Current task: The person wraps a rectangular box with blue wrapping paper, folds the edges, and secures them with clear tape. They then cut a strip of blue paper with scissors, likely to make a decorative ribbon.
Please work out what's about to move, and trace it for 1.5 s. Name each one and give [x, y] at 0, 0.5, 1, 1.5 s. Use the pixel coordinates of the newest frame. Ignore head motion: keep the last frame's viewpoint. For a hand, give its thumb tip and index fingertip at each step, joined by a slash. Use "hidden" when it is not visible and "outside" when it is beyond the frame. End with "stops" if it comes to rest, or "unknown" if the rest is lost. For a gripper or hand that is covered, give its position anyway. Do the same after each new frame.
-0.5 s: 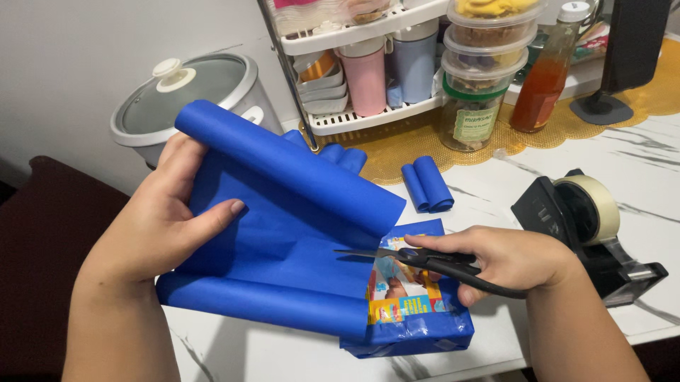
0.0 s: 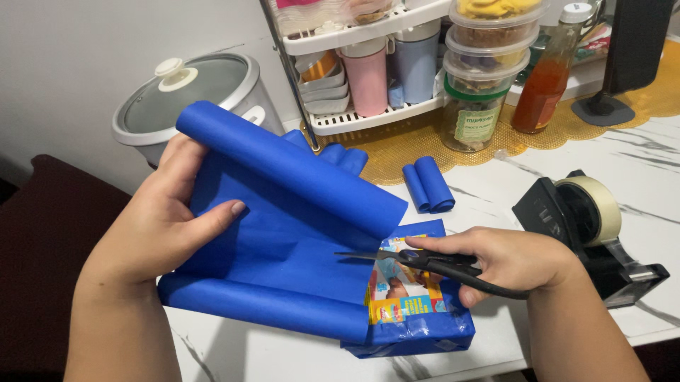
large curled blue wrapping paper sheet: [283, 230] [279, 233] [307, 237] [300, 236]
left hand: [242, 210]/[230, 130] [234, 212]/[220, 129] [262, 217]/[253, 133] [254, 217]/[255, 172]
right hand: [469, 313]/[407, 241] [465, 311]/[409, 249] [471, 311]/[404, 259] [449, 293]/[411, 250]

